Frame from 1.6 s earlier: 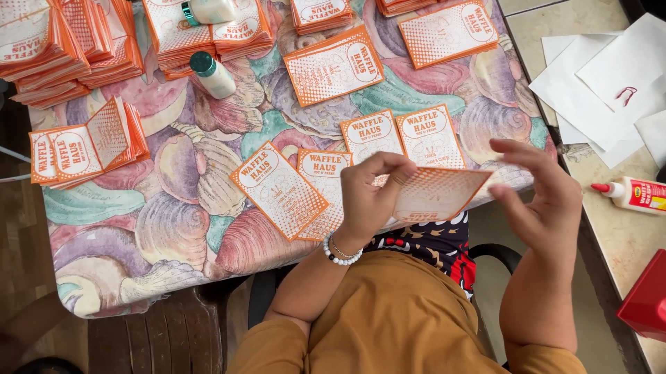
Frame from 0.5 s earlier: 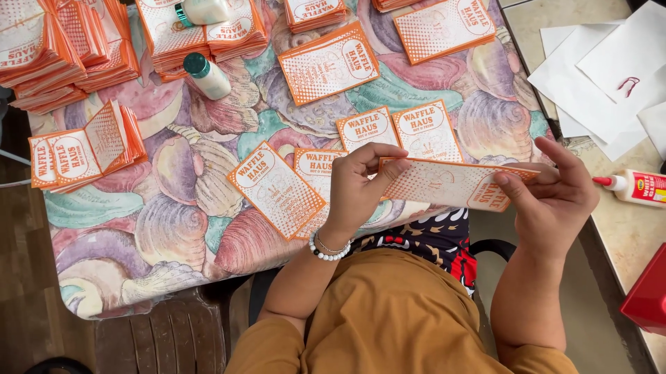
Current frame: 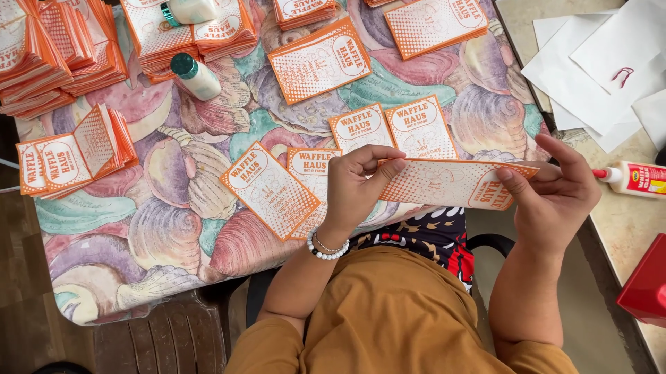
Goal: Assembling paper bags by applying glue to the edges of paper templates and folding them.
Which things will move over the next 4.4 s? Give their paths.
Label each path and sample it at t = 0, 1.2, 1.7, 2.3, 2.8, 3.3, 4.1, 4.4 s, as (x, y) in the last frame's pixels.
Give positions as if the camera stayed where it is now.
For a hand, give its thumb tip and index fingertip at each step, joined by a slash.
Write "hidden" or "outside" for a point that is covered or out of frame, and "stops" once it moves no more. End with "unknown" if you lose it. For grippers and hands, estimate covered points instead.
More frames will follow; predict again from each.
orange and white Waffle Haus paper bag: (454, 184) (419, 177) (406, 172) (447, 164) (486, 124) (501, 118) stops
orange and white Waffle Haus paper bag: (421, 132) (421, 132) (421, 132) (421, 132) (421, 132) (420, 134) (441, 137) (469, 142)
left hand: (403, 161)/(403, 158) (416, 162)/(413, 163) (385, 155)/(384, 157) (395, 166)/(402, 162) (441, 204)/(444, 167) (432, 182)/(444, 167) (453, 187)/(451, 187) (439, 183)/(430, 184)
right hand: (502, 167)/(540, 140) (431, 168)/(447, 143) (530, 149)/(532, 154) (445, 174)/(460, 145) (522, 123)/(532, 87) (501, 171)/(510, 169) (472, 159)/(473, 144) (468, 155)/(489, 125)

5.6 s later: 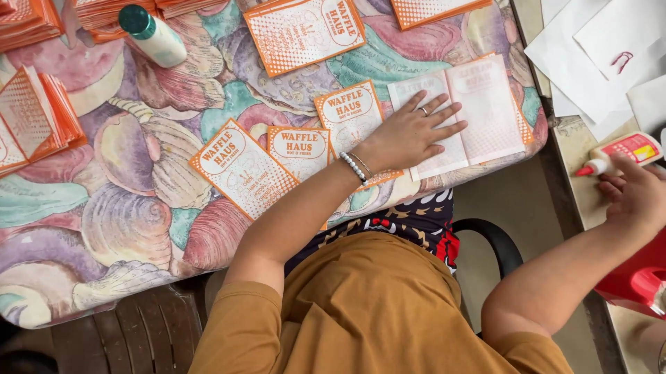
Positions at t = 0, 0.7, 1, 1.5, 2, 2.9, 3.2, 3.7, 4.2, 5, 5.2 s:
orange and white Waffle Haus paper bag: (458, 116) (456, 120) (455, 115) (454, 115) (454, 117) (455, 117) (454, 117) (454, 116) (456, 114) (527, 112) (461, 120)
white glue bottle with red tip and label: (626, 154) (510, 185) (457, 179) (466, 180) (476, 179) (510, 172) (502, 175) (524, 172) (537, 176) (488, 205) (522, 212)
left hand: (445, 148)/(466, 123) (418, 175)/(451, 143) (420, 177)/(450, 144) (419, 177)/(452, 144) (418, 176)/(451, 144) (417, 177)/(450, 144) (416, 177)/(450, 144) (416, 177)/(449, 144) (434, 152)/(454, 124) (435, 197)/(456, 187) (445, 98)/(461, 33)
right hand: (620, 153)/(639, 165) (498, 181)/(534, 161) (445, 173)/(468, 164) (456, 171)/(483, 168) (467, 168)/(496, 168) (507, 164)/(546, 166) (499, 163)/(527, 166) (524, 160)/(559, 163) (534, 165)/(564, 165) (464, 206)/(450, 174) (502, 208)/(494, 206)

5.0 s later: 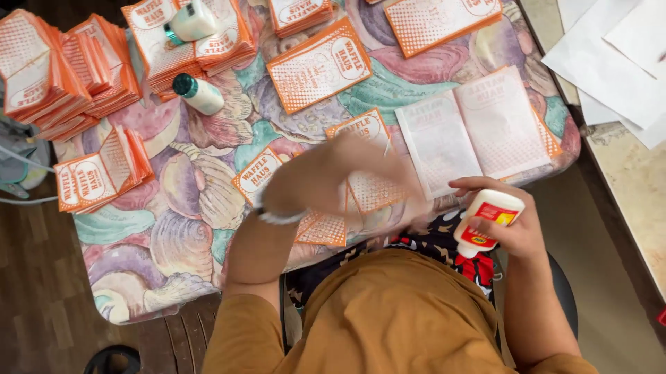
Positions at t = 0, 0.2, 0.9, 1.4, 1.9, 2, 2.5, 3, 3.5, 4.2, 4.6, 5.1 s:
orange and white Waffle Haus paper bag: (471, 133) (476, 132) (468, 113) (439, 134) (430, 141) stops
white glue bottle with red tip and label: (487, 221) (534, 227) (617, 223) (571, 196) (521, 204) (481, 209) (459, 208) (467, 207) (500, 201) (498, 202) (528, 190) (554, 186)
left hand: (380, 218)/(422, 206) (459, 111)/(466, 47) (423, 113)/(418, 85) (399, 147)/(391, 111) (394, 156)/(393, 123) stops
right hand: (470, 222)/(457, 189) (519, 222)/(513, 221) (623, 212)/(620, 210) (560, 185)/(569, 177) (503, 190)/(528, 189) (459, 195)/(479, 196) (441, 196)/(463, 196) (450, 193)/(473, 194) (484, 188)/(519, 190) (481, 190)/(518, 188) (515, 170)/(543, 177) (543, 170)/(588, 174)

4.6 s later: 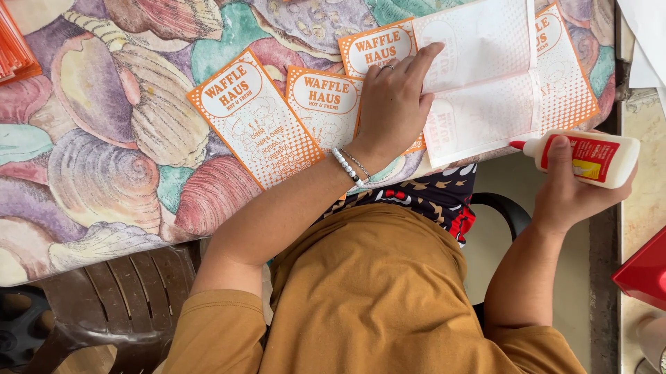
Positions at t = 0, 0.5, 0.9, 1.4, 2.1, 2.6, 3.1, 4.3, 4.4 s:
orange and white Waffle Haus paper bag: (479, 79) (478, 80) (479, 82) (478, 83) (509, 61) (560, 124) (449, 168) (515, 208) (518, 205)
white glue bottle with red tip and label: (582, 157) (597, 154) (584, 158) (596, 155) outside outside stops
left hand: (423, 94)/(440, 46) (420, 94)/(439, 46) (422, 95)/(438, 47) (425, 97)/(439, 48) (446, 63)/outside (451, 66)/(486, 25) (371, 158)/(390, 109) (514, 181)/(515, 173) (506, 180)/(508, 171)
right hand: (565, 131)/(596, 143) (581, 133)/(636, 145) (567, 137)/(613, 147) (580, 139)/(638, 154) outside outside (492, 149)/(561, 37) (563, 183)/outside (582, 183)/outside

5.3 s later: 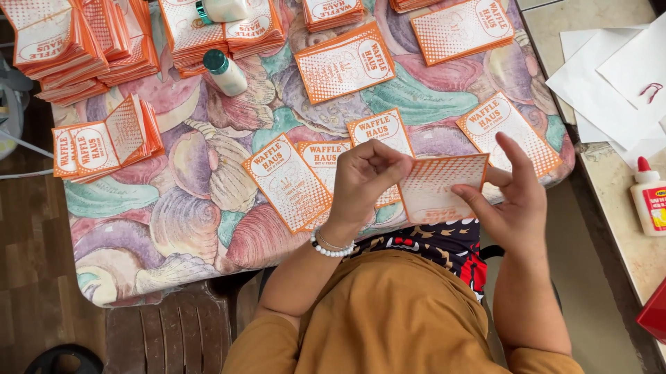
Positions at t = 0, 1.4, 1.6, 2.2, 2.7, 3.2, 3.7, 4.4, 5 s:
orange and white Waffle Haus paper bag: (442, 188) (465, 182) (467, 186) (480, 183) (445, 176) (427, 156) (473, 123) (517, 130) (507, 144)
orange and white Waffle Haus paper bag: (381, 140) (381, 140) (381, 140) (381, 140) (381, 140) (381, 140) (381, 140) (381, 140) (393, 159)
left hand: (411, 164)/(403, 162) (413, 159)/(410, 157) (415, 161)/(413, 161) (423, 158)/(423, 159) (416, 155)/(419, 154) (361, 130)/(365, 129) (412, 160)/(419, 170) (413, 178)/(407, 135) (388, 137)/(389, 119)
right hand: (456, 190)/(502, 139) (520, 168)/(565, 138) (521, 171)/(564, 140) (534, 169)/(577, 139) (470, 154)/(469, 161) (477, 193)/(479, 170) (551, 118)/(558, 102) (529, 162)/(555, 109) (520, 164)/(542, 135)

